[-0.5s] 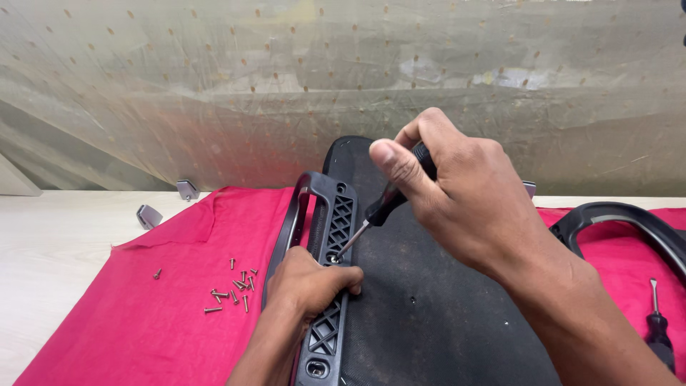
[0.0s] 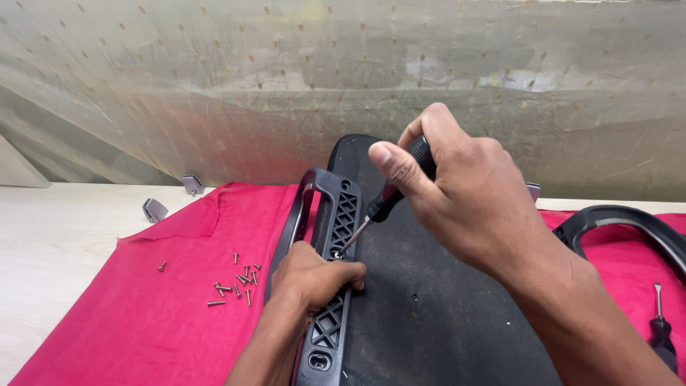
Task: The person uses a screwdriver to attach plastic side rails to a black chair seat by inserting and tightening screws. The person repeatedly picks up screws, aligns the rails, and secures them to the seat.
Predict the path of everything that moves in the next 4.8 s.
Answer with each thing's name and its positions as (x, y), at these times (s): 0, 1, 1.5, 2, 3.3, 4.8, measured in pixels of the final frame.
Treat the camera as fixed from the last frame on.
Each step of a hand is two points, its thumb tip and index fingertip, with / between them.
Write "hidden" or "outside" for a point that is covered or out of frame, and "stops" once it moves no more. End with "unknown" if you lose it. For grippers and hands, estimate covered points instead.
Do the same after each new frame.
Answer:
black-handled screwdriver: (387, 200) (408, 197) (404, 201) (405, 197) (407, 197) (398, 189)
left hand: (356, 285)/(331, 286) (357, 264)/(332, 272) (356, 264)/(337, 271) (355, 262)/(335, 270) (356, 262)/(323, 265) (360, 274)/(329, 270)
right hand: (388, 162)/(418, 158) (431, 145)/(448, 164) (422, 146)/(440, 165) (428, 150)/(449, 166) (429, 150)/(446, 162) (406, 177)/(414, 133)

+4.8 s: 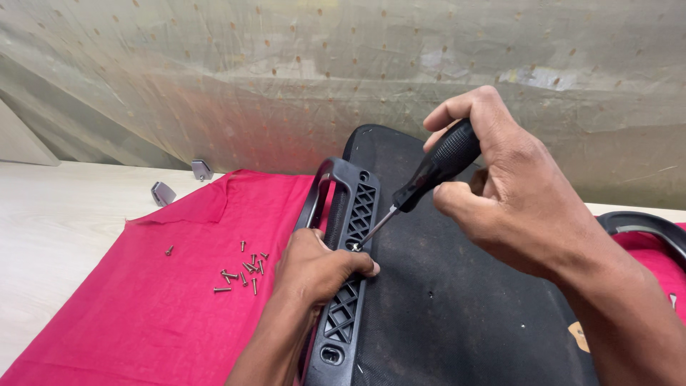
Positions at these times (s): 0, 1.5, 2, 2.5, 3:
black-handled screwdriver: (418, 188) (419, 200) (422, 206) stops
right hand: (429, 175)/(438, 131) (440, 148)/(457, 155) (443, 163)/(454, 154) (436, 164)/(457, 166) (440, 161)/(455, 162)

